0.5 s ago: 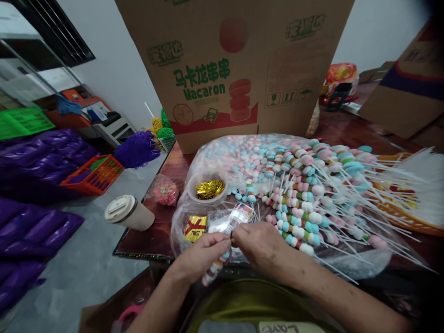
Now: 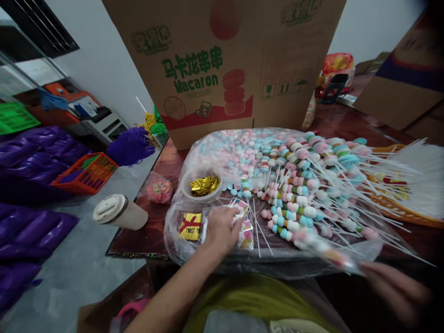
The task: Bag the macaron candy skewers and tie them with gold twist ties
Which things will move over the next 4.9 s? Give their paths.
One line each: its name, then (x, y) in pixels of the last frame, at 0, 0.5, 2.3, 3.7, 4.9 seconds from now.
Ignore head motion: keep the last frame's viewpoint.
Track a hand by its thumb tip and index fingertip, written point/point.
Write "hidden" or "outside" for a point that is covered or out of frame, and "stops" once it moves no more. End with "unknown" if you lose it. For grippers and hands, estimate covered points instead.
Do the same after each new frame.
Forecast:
clear printed candy bag: hidden (234, 216) (227, 223) (228, 247) hidden
left hand: (248, 226)/(246, 221) (229, 209)/(233, 211) (218, 225)/(222, 228) (255, 238)/(258, 217) (258, 249)/(253, 238)

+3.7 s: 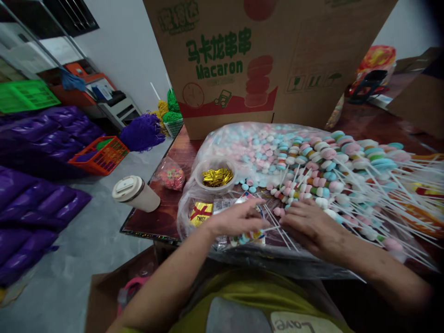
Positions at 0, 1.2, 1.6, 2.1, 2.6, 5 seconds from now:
pastel macaron candy skewer: (244, 238) hidden (249, 251) (239, 253) (227, 254) (189, 235)
clear printed candy bag: (242, 238) hidden (250, 249) (239, 253) (227, 254) (189, 234)
left hand: (272, 232)/(275, 212) (274, 244)/(268, 232) (259, 229)/(264, 241) (245, 224)/(245, 237) (244, 228)/(244, 240) (191, 211)/(197, 216)
right hand: (282, 227)/(283, 235) (276, 231)/(280, 237) (276, 216)/(278, 222) (246, 228)/(248, 235) (251, 222)/(239, 214) (212, 176)/(214, 172)

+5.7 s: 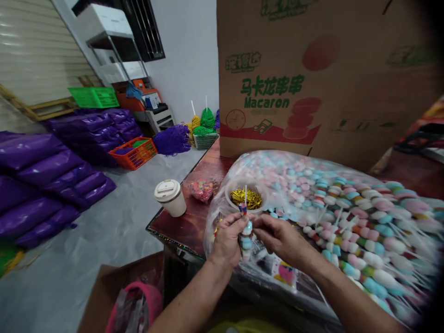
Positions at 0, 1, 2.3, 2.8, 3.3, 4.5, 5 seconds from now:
pastel macaron candy skewer: (246, 240) (296, 309) (296, 307) hidden hidden hidden hidden
clear printed candy bag: (246, 238) (296, 309) (304, 307) hidden hidden hidden hidden
gold twist tie: (251, 225) (311, 289) hidden hidden hidden hidden hidden
left hand: (251, 217)/(251, 218) (310, 288)/(306, 289) (303, 319)/(288, 324) (310, 278)/(313, 263) (276, 232)/(276, 233) (282, 243)/(279, 243) (284, 246)/(279, 244)
right hand: (256, 230)/(257, 237) (312, 295)/(297, 294) (294, 308)/(303, 324) unknown

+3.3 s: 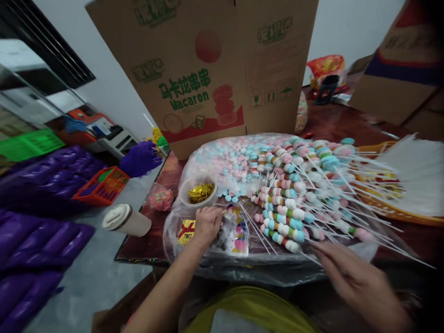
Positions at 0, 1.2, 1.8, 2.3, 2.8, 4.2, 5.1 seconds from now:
gold twist tie packet with red bow print: (187, 231) (187, 231) (187, 231) (187, 231) (187, 231) (185, 229) (200, 231)
stack of clear printed candy bags: (229, 237) (229, 237) (229, 237) (229, 237) (226, 244) (208, 237) (216, 234)
left hand: (221, 214)/(225, 215) (232, 221)/(233, 221) (235, 223)/(234, 222) (234, 224)/(233, 228) (229, 228)/(230, 231) (185, 226)/(178, 221) (244, 266)/(247, 263)

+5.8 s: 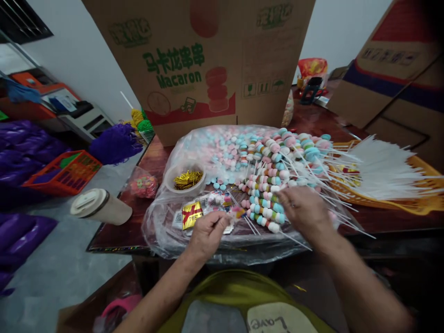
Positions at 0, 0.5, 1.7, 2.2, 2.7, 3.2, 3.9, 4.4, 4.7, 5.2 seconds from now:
pink, yellow and white candy skewer: hidden (257, 200) (241, 224) (228, 239) (233, 228) (225, 243) (232, 236) (235, 232) (229, 240) (234, 250)
clear printed candy bag: (230, 216) (211, 206) (218, 234) (213, 244) (222, 233) (219, 242) (220, 240) (224, 237) (220, 240) (226, 260)
left hand: (230, 219)/(231, 226) (207, 215)/(216, 210) (222, 265)/(218, 239) (218, 277)/(215, 259) (230, 256)/(221, 239) (235, 271)/(224, 251) (219, 277)/(227, 251) (230, 260)/(220, 246) (228, 269)/(220, 250) (221, 319)/(223, 287)
right hand: (274, 198)/(278, 208) (305, 210)/(293, 201) (269, 220)/(269, 219) (274, 227)/(260, 230) unknown

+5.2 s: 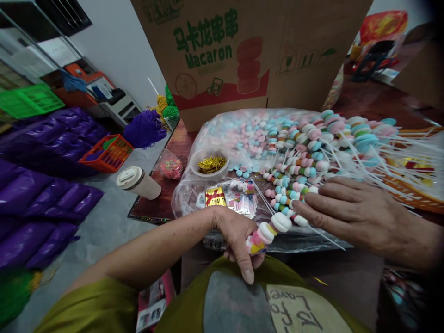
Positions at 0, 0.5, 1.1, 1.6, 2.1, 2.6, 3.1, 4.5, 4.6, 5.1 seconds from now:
pink, yellow and white candy skewer: (264, 235) (258, 223) (259, 232) (262, 230) (260, 231) (259, 224) (257, 227) (246, 232) (248, 234) (240, 233)
clear printed candy bag: (254, 243) (254, 224) (249, 233) (252, 230) (254, 229) (256, 224) (252, 228) (244, 232) (246, 234) (224, 237)
left hand: (250, 293)/(250, 267) (259, 233)/(257, 226) (252, 264)/(248, 250) (261, 254)/(250, 236) (271, 258)/(256, 240) (269, 254)/(268, 229) (266, 258)/(274, 216) (256, 251)/(247, 238) (257, 253)/(250, 242) (234, 250)/(245, 244)
right hand: (321, 215)/(294, 213) (304, 228)/(288, 231) (315, 234)/(297, 231) (321, 232)/(300, 229) (309, 230)/(296, 233) (298, 227)/(287, 231) (301, 227)/(291, 233) (285, 236)/(278, 242) (284, 238)/(275, 243) (286, 228)/(277, 234)

